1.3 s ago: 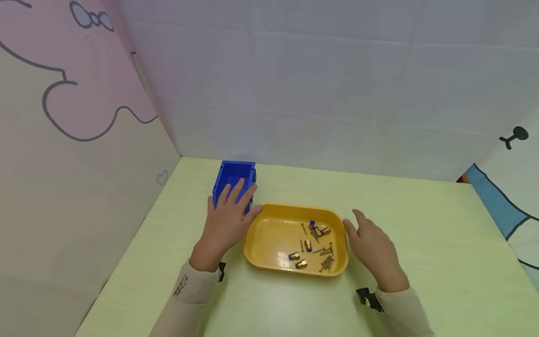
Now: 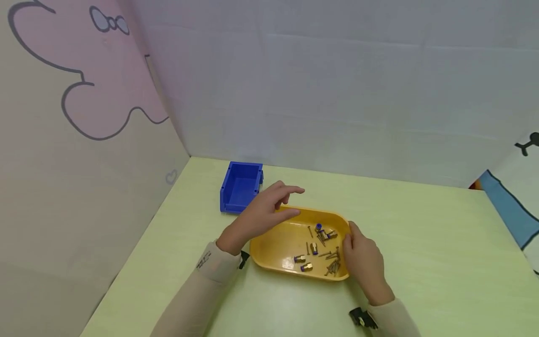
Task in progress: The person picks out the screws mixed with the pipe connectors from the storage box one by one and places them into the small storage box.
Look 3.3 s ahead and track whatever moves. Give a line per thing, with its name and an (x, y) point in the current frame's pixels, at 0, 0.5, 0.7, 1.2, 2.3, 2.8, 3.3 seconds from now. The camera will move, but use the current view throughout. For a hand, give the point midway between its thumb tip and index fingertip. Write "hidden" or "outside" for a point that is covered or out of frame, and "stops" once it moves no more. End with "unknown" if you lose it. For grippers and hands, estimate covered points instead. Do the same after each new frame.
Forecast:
small metal screw: (324, 254) (324, 254) (324, 254) (324, 254) (326, 253) (327, 252) (329, 225)
left hand: (301, 203) (318, 207) (326, 213) (325, 251) (325, 256) (327, 252) (326, 226)

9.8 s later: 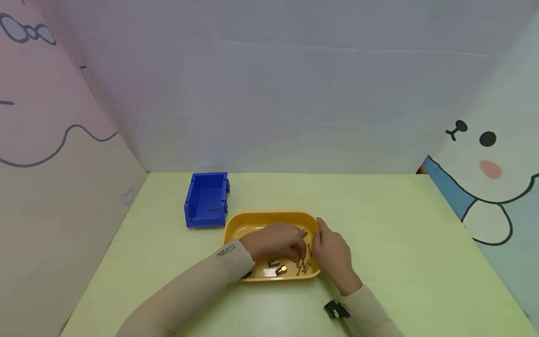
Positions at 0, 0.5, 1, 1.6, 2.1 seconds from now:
small metal screw: hidden (301, 260) (302, 258) (300, 234) (249, 193)
left hand: (300, 260) (297, 261) (299, 259) (297, 233) (249, 195)

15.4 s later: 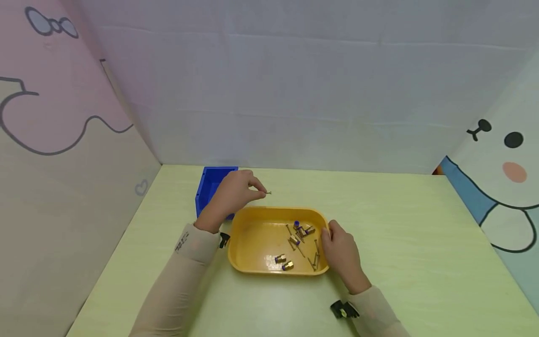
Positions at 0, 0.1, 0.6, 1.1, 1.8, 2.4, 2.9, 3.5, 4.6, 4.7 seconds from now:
small metal screw: (268, 193) (260, 188) (231, 181) (221, 181) (225, 183) stops
left hand: (264, 195) (256, 191) (227, 183) (216, 184) (218, 184) (259, 185) (299, 212) (315, 252) (311, 265) (311, 264)

